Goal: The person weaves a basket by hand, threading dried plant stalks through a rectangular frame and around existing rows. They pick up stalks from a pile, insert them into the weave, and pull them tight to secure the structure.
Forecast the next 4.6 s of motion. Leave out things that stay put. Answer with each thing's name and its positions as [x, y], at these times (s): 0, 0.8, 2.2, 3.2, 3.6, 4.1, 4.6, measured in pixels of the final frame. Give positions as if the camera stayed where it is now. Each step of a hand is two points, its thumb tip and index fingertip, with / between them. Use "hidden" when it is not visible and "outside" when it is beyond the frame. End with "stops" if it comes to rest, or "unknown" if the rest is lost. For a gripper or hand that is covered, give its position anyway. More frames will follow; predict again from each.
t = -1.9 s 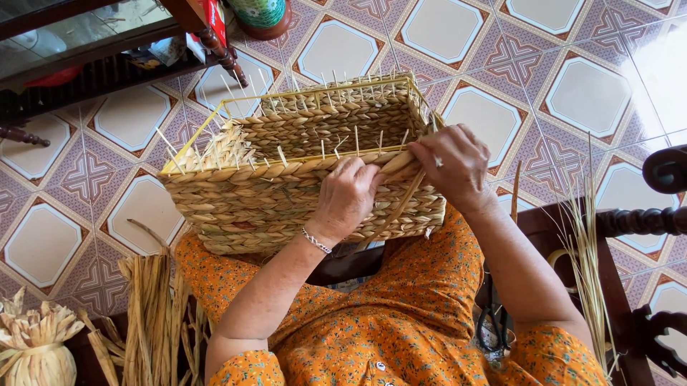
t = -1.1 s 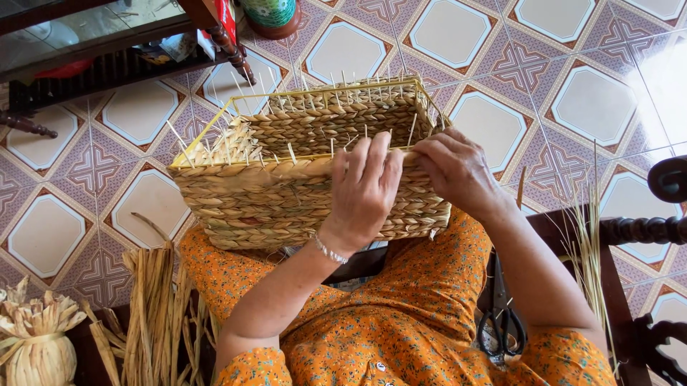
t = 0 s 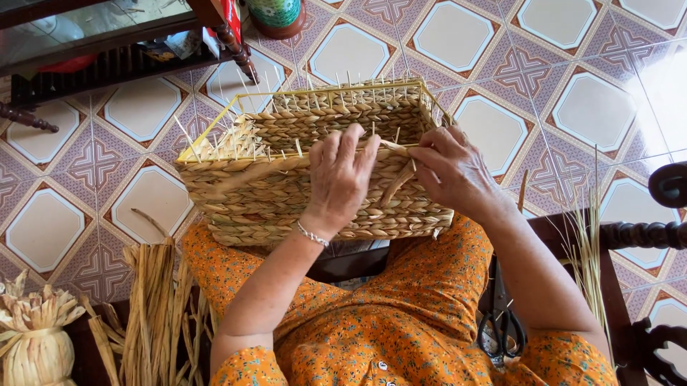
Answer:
rectangular woven basket: [320, 169] [325, 166] [325, 167] [328, 167] [328, 168] [332, 167] [337, 165]
long dried plant stalk: [295, 162] [319, 197] [389, 218] [345, 245] [303, 175] [375, 247] [329, 164]
left hand: [367, 150]/[374, 131] [384, 188]/[381, 177] [379, 153]/[382, 142] [379, 161]/[379, 156] [388, 141]/[388, 137] [393, 188]/[389, 184] [347, 164]/[334, 174]
right hand: [415, 166]/[410, 153] [413, 150]/[411, 143] [401, 163]/[401, 151] [398, 155]/[393, 147] [398, 152]/[398, 146] [392, 146]/[396, 144] [392, 158]/[398, 155]

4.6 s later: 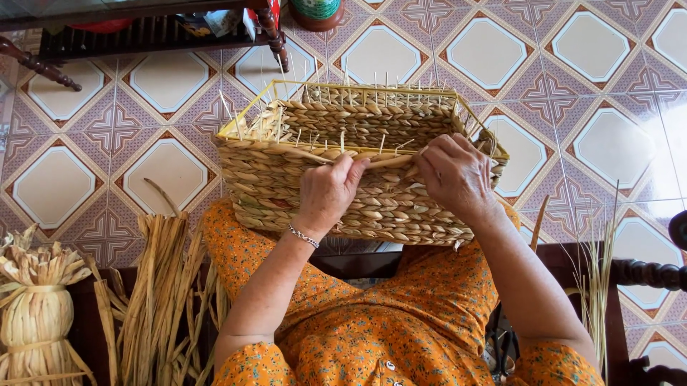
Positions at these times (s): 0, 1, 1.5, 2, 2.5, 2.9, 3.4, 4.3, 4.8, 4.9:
rectangular woven basket: [357, 164] [360, 165] [360, 162] [363, 161] [367, 163] [369, 163] [366, 164] [370, 163] stops
long dried plant stalk: [349, 163] [336, 183] [390, 160] [371, 190] [340, 167] [373, 161] [326, 112] [332, 117] [335, 173] [335, 168]
left hand: [367, 164]/[352, 173] [401, 152]/[398, 150] [399, 165]/[404, 160] [368, 153]/[369, 149] [368, 164]/[365, 160] [365, 163]/[359, 155] [382, 159]/[379, 153] [355, 127]/[358, 123] [357, 173]/[358, 167] [346, 161]/[345, 165]
right hand: [413, 162]/[419, 160] [419, 161]/[418, 152] [409, 151]/[412, 149] [408, 155]/[412, 151] [414, 144]/[421, 133] [410, 143]/[404, 147] [405, 152]/[402, 143] [392, 160]/[399, 152] [405, 144]/[406, 147] [403, 144]/[405, 147]

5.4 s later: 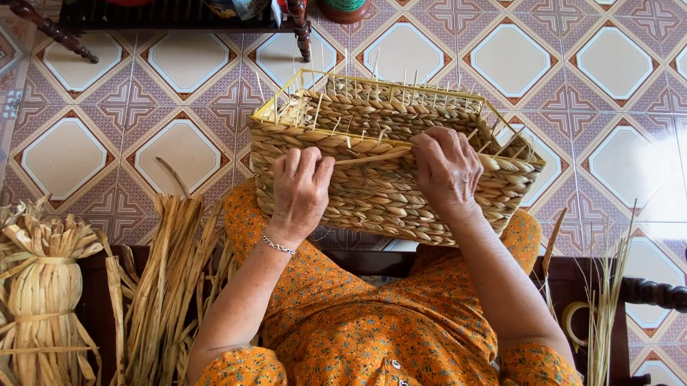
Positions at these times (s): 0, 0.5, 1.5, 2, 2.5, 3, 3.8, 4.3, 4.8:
long dried plant stalk: [354, 161] [355, 158] [386, 161] [379, 180] [381, 183] [383, 185] [377, 156] [363, 158] hidden
left hand: [326, 164]/[328, 159] [342, 156]/[338, 149] [389, 178]/[388, 170] [360, 153]/[376, 148] [388, 157]/[399, 154] [389, 164]/[397, 161] [353, 126]/[346, 119] [331, 113]/[332, 101] [233, 157]/[198, 145]
right hand: [415, 147]/[416, 138] [404, 168]/[409, 147] [402, 175]/[394, 157] [403, 177]/[392, 157] [406, 182]/[393, 162] [406, 178]/[394, 161] [408, 177]/[411, 168] [426, 166]/[420, 159] [526, 200]/[534, 187]

